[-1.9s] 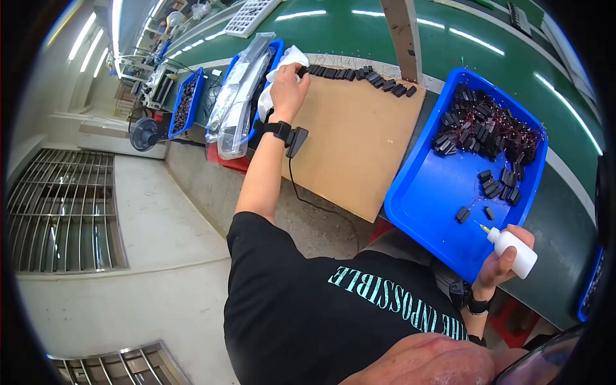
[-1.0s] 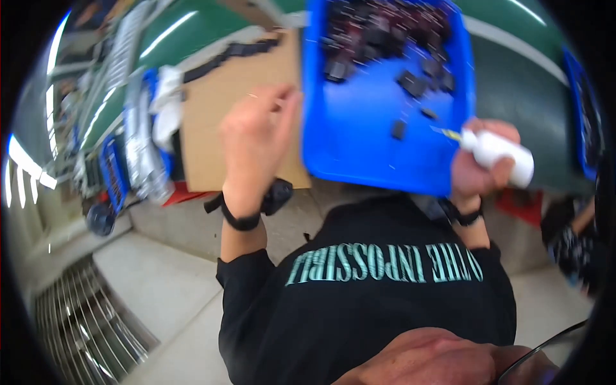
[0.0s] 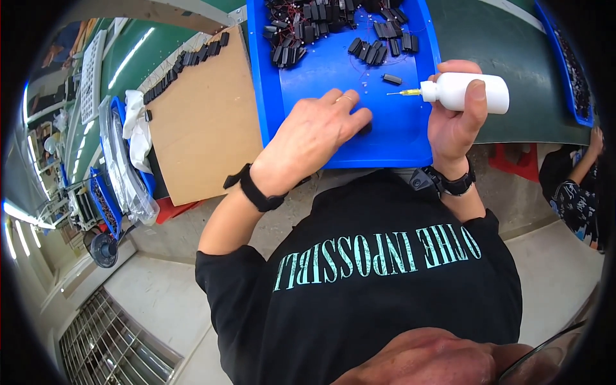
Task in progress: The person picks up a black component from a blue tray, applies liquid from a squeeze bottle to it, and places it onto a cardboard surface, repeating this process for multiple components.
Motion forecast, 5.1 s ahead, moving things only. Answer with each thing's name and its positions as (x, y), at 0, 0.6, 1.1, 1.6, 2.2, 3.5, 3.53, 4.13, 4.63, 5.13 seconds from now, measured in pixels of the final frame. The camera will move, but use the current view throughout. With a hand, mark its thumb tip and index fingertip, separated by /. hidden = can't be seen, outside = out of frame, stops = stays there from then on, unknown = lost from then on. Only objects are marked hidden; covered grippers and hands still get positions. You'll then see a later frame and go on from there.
white squeeze bottle: (467, 93) (476, 94) (470, 96) (477, 104) (476, 107) (498, 125) (499, 126) (495, 124) (486, 115) (459, 132)
bunch of black wired components: (365, 126) (395, 128) (335, 103) (344, 110) (353, 118) (394, 104) (396, 103) (391, 104) (357, 99) (357, 105)
black component: (392, 79) (392, 79) (392, 79) (392, 79) (392, 79) (392, 79) (392, 79) (382, 88) (373, 97) (375, 100)
left hand: (351, 126)/(361, 119) (375, 148)/(370, 143) (353, 111)/(342, 113) (399, 128)/(377, 131) (365, 122)/(354, 99) (381, 119)/(381, 98) (384, 116)/(387, 95) (381, 109)/(393, 91) (368, 100)/(373, 92) (372, 108)/(374, 95)
right hand: (479, 84)/(446, 67) (490, 87)/(458, 70) (489, 85)/(449, 68) (491, 98)/(457, 78) (486, 103)/(456, 81) (518, 125)/(486, 98) (518, 126)/(486, 99) (512, 125)/(481, 99) (502, 111)/(466, 87) (451, 130)/(439, 97)

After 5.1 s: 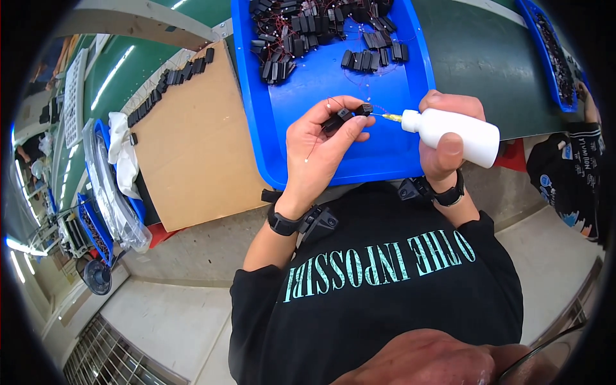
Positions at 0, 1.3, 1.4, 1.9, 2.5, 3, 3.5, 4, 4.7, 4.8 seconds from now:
white squeeze bottle: (454, 135) (444, 126) (445, 126) (446, 125) (441, 137) (437, 132) (438, 130) (458, 150) (418, 143) (416, 144)
bunch of black wired components: (346, 116) (346, 121) (346, 122) (346, 122) (354, 122) (355, 125) (355, 126) (357, 122) stops
black component: (364, 110) (366, 115) (366, 115) (366, 115) (372, 117) stops
right hand: (447, 135)/(430, 101) (433, 125)/(419, 97) (434, 124)/(420, 98) (435, 124)/(426, 95) (422, 143)/(421, 102) (414, 135)/(414, 101) (417, 128)/(415, 100) (455, 160)/(435, 113) (390, 154)/(391, 115) (385, 154)/(389, 115)

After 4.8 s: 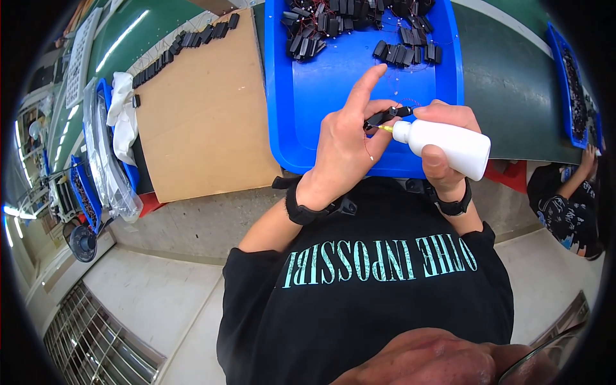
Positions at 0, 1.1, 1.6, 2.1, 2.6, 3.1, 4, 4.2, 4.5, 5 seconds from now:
white squeeze bottle: (446, 146) (441, 147) (503, 151) (452, 120) (466, 118) (460, 112) (455, 129) (464, 127) (509, 114) (490, 135)
bunch of black wired components: (386, 116) (384, 116) (379, 106) (404, 112) (420, 105) (411, 96) (408, 98) (408, 87) (393, 82) (395, 95)
left hand: (392, 125)/(381, 68) (390, 124)/(383, 71) (398, 118)/(374, 64) (418, 126)/(403, 64) (422, 112)/(422, 77) (416, 97)/(418, 79) (420, 113)/(429, 98) (410, 99)/(416, 83) (397, 100)/(399, 79) (398, 110)/(404, 92)
right hand: (415, 151)/(422, 113) (407, 150)/(417, 115) (486, 156)/(519, 106) (425, 113)/(450, 71) (440, 106)/(463, 74) (435, 103)/(454, 72) (427, 114)/(461, 83) (433, 111)/(469, 80) (494, 106)/(498, 68) (485, 133)/(470, 97)

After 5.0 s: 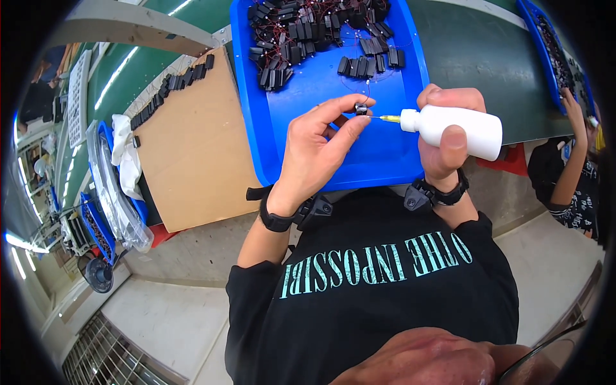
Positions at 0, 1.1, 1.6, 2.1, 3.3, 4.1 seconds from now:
white squeeze bottle: (456, 130) (445, 120) (467, 130) (465, 133) (400, 113) (398, 122)
bunch of black wired components: (361, 110) (365, 113) (357, 108) (346, 147) (317, 142) (331, 143)
left hand: (366, 124)/(369, 104) (368, 128)/(371, 109) (357, 118)/(358, 98) (347, 159)/(338, 150) (323, 147)/(319, 132) (340, 143)/(344, 135)
right hand: (449, 130)/(432, 96) (422, 115)/(421, 93) (457, 126)/(441, 94) (470, 130)/(447, 104) (366, 123)/(385, 62) (363, 139)/(389, 77)

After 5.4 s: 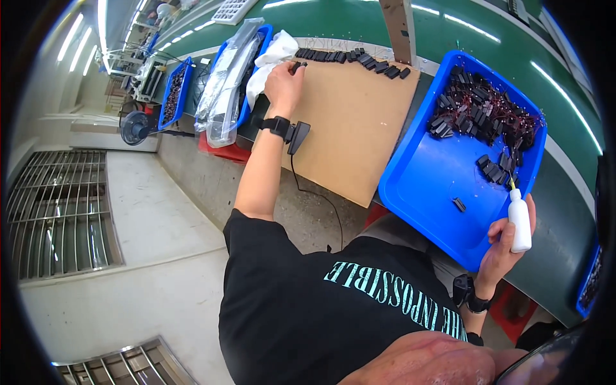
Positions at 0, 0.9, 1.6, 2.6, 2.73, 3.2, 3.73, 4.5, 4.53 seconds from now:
white squeeze bottle: (520, 223) (516, 221) (515, 226) (511, 224) (511, 224) (514, 236) (514, 257) (528, 255) (528, 256)
black component: (459, 204) (459, 204) (459, 204) (310, 81) (304, 73) stops
left hand: (304, 69)/(294, 67) (309, 72)/(302, 72) (397, 141)/(392, 137) (315, 91)/(313, 89) (305, 83)/(305, 81) (338, 102)/(335, 104) (433, 183)/(437, 188) (480, 175)/(482, 160) (480, 174)/(480, 160)
right hand: (514, 222)/(528, 197) (507, 216)/(524, 193) (507, 223)/(521, 202) (508, 222)/(518, 198) (509, 220)/(518, 198) (516, 241)/(522, 209) (524, 266)/(520, 223) (539, 263)/(532, 227) (539, 263)/(531, 228)

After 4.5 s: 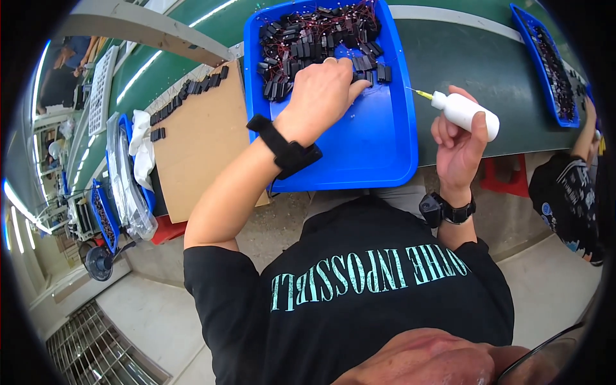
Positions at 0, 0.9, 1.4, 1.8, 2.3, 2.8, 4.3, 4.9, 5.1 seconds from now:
white squeeze bottle: (468, 116) (428, 126) (430, 126) (431, 129) (428, 129) (426, 129) (419, 140) (411, 141) (413, 141)
bunch of black wired components: hidden (343, 133) (316, 112) (286, 106) hidden hidden (333, 141) stops
left hand: (357, 86)/(347, 74) (345, 140)/(339, 127) (318, 122)/(316, 113) (284, 118)/(287, 104) (293, 113)/(305, 105) (320, 84)/(336, 77) (347, 145)/(347, 128) stops
right hand: (485, 112)/(448, 88) (431, 122)/(411, 93) (433, 124)/(412, 96) (434, 125)/(412, 98) (429, 127)/(408, 99) (425, 130)/(408, 102) (407, 141)/(403, 113) (394, 140)/(393, 114) (396, 138)/(393, 115)

